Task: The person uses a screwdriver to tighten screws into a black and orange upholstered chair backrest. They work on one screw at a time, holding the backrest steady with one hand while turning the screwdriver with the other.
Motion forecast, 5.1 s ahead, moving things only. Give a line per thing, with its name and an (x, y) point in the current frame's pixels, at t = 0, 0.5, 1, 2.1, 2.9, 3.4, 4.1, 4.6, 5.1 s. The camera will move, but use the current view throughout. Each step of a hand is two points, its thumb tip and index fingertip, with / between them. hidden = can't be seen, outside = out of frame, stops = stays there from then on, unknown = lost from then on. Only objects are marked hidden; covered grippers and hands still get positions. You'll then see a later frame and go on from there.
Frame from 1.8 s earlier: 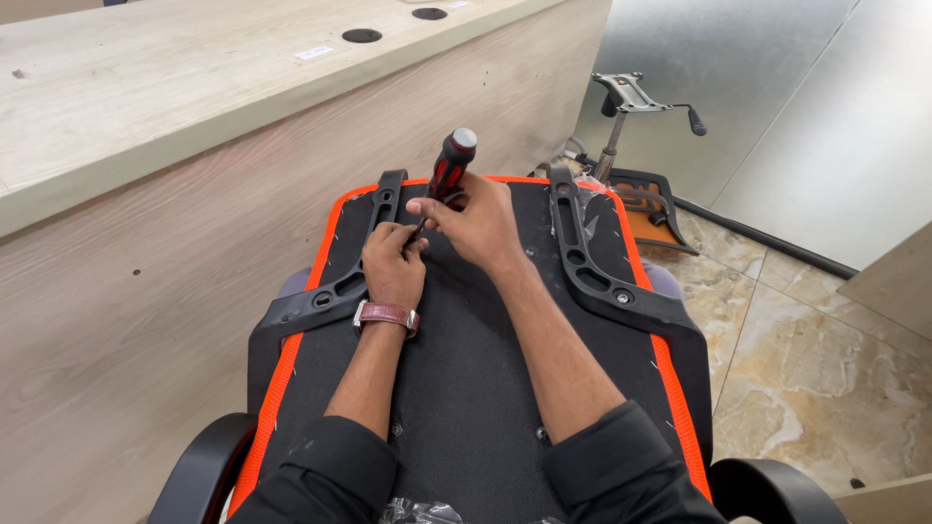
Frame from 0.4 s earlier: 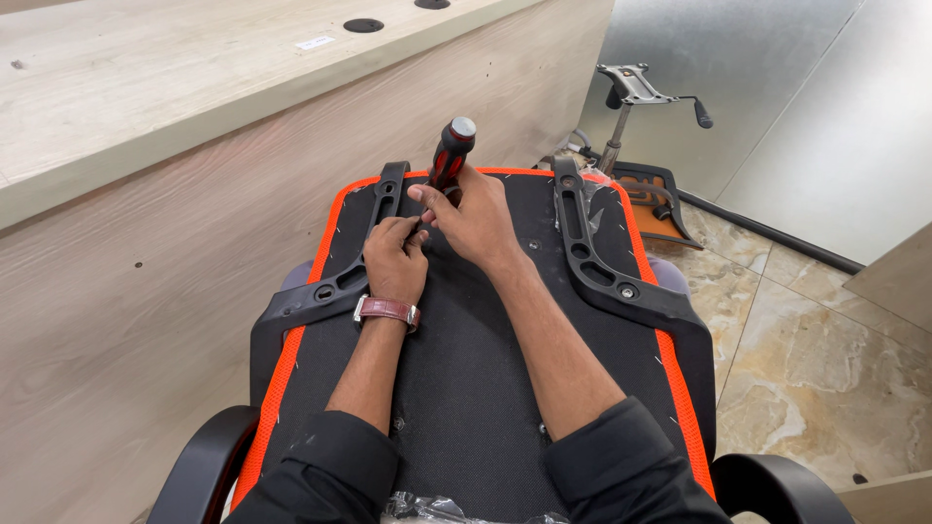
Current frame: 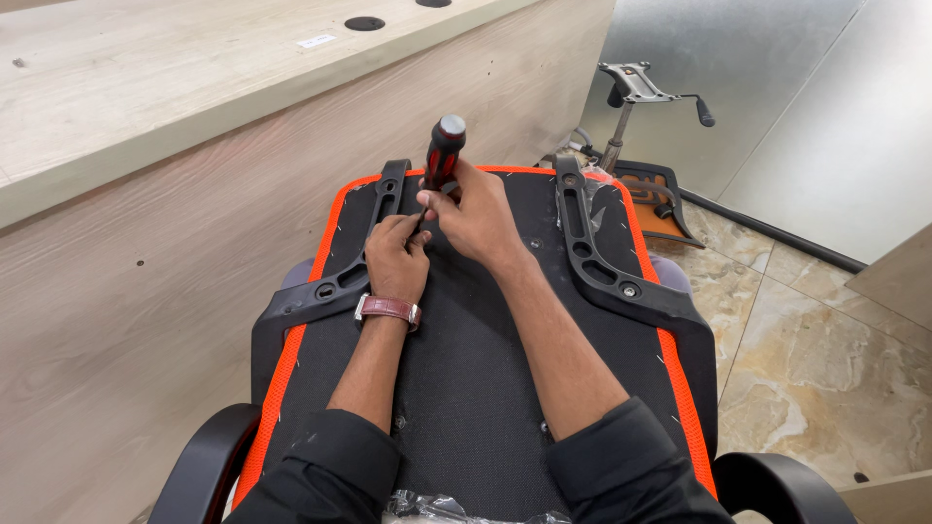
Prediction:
left hand: (426, 231)/(420, 218) (419, 215)/(421, 208) (424, 210)/(425, 206) (422, 222)/(418, 221) stops
right hand: (419, 194)/(428, 178) (427, 199)/(419, 165) (422, 193)/(429, 173) (405, 203)/(422, 183) (403, 213)/(426, 194) stops

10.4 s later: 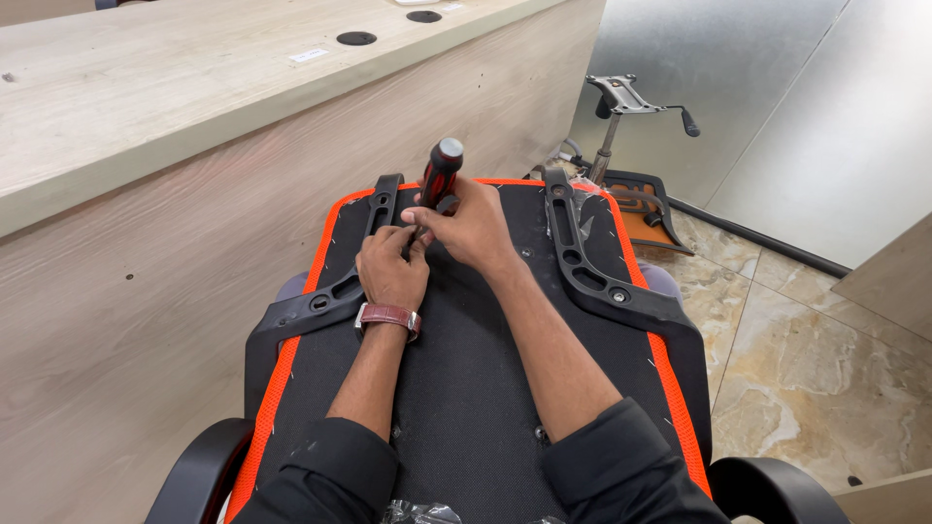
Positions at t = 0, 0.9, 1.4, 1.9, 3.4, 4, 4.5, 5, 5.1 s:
red and black screwdriver: (435, 185) (435, 184) (428, 182) (438, 184) (431, 188) (423, 194) (416, 200) (419, 191) (419, 191)

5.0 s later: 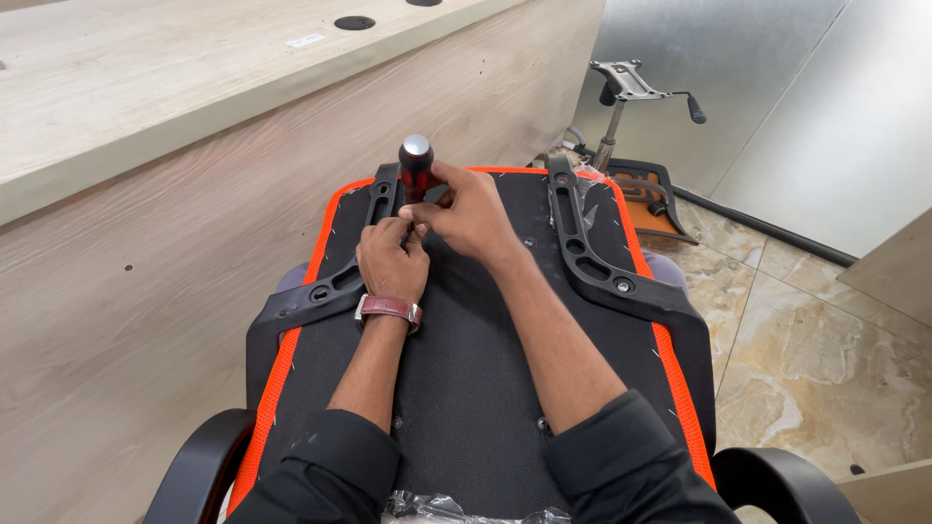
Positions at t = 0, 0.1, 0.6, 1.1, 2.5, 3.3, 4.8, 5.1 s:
red and black screwdriver: (415, 180) (415, 180) (423, 183) (411, 184) (424, 184) (427, 186) (441, 190) (442, 189)
right hand: (403, 211)/(413, 184) (399, 214)/(416, 185) (397, 216)/(427, 198) (391, 217)/(407, 189) (407, 216)/(413, 195) (406, 214)/(410, 189) (416, 222)/(415, 189) (408, 223)/(425, 196)

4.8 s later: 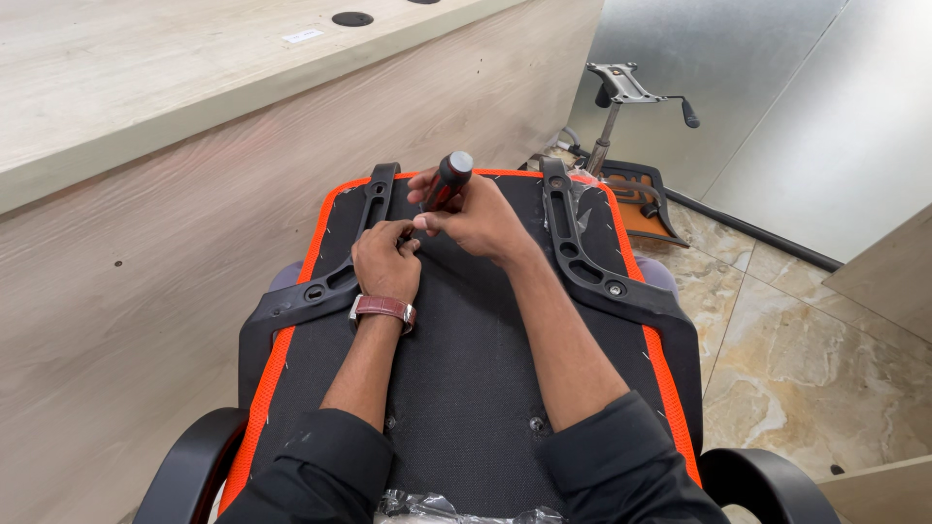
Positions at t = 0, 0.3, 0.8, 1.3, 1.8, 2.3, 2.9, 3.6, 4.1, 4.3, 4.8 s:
red and black screwdriver: (441, 191) (442, 190) (433, 176) (429, 177) (441, 172) (438, 173) (435, 177) (438, 185) (432, 186) (439, 184) (427, 189)
left hand: (411, 241)/(413, 230) (415, 239)/(411, 229) (419, 236)/(414, 231) (422, 229)/(414, 229) (418, 228)/(417, 228) (419, 228)/(418, 227) (417, 224)/(416, 220) (425, 226)/(421, 225) (423, 225)/(419, 222) stops
right hand: (416, 222)/(415, 190) (408, 223)/(425, 196) (412, 210)/(429, 193) (404, 207)/(426, 188) (401, 199)/(436, 177) (405, 201)/(431, 188) (411, 202)/(418, 175) (417, 219)/(422, 199) (406, 217)/(418, 202) (406, 216)/(427, 202) (399, 219)/(420, 194)

